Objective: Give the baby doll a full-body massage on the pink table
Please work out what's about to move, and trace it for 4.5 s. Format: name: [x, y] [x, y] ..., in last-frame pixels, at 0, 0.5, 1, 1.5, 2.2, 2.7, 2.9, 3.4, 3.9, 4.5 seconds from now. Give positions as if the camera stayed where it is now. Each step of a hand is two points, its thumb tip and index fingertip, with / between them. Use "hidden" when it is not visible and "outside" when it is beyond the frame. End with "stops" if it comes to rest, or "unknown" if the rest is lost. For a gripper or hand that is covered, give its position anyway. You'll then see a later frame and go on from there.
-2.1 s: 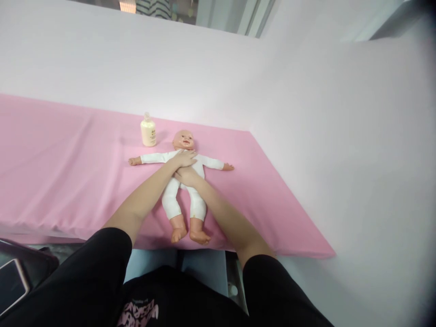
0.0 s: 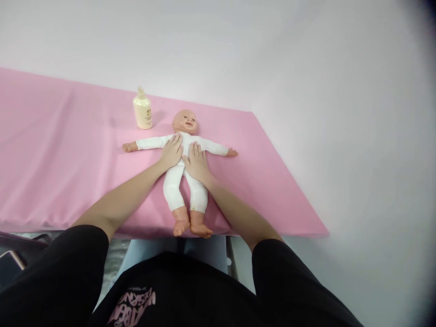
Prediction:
left hand: [181, 147]/[182, 136] [184, 151]/[187, 141] [187, 147]/[188, 138] [189, 157]/[196, 153] [174, 141]/[174, 136] [169, 141]/[164, 138] [169, 142]/[165, 138] [169, 141]/[164, 138] [196, 159]/[195, 148] [215, 191]/[215, 200]
right hand: [183, 155]/[190, 144] [185, 149]/[183, 139] [186, 156]/[194, 144] [191, 141]/[191, 136] [201, 143]/[204, 139] [187, 153]/[185, 144] [172, 193]/[163, 183] [183, 148]/[180, 139] [197, 137]/[197, 134] [203, 141]/[199, 137]

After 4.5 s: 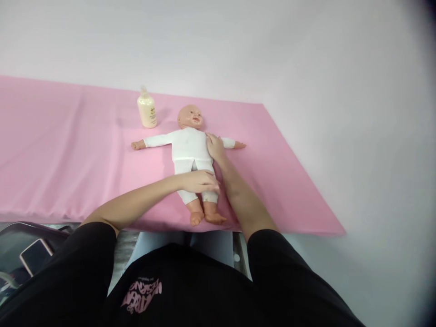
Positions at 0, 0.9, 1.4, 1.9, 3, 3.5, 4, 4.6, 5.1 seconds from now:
left hand: [219, 188]/[220, 196] [145, 134]/[136, 128] [142, 124]/[143, 128] [161, 125]/[151, 117] unknown
right hand: [208, 137]/[204, 133] [238, 137]/[244, 133] [235, 134]/[235, 132] [237, 131]/[243, 125] [233, 130]/[239, 123] [206, 141]/[202, 129] [233, 133]/[241, 126] [206, 141]/[203, 129] [228, 133]/[241, 126]

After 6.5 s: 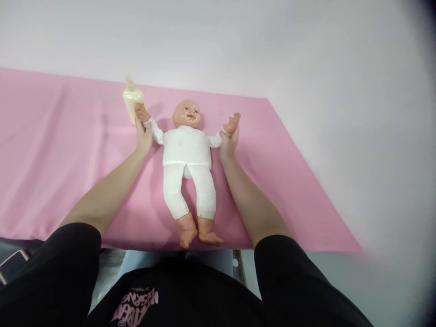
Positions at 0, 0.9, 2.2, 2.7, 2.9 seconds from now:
left hand: [149, 120]/[142, 108] [135, 118]/[126, 114] unknown
right hand: [221, 131]/[231, 117] [232, 130]/[244, 124] [230, 128]/[234, 113] [204, 137]/[198, 125] [214, 132]/[215, 117]

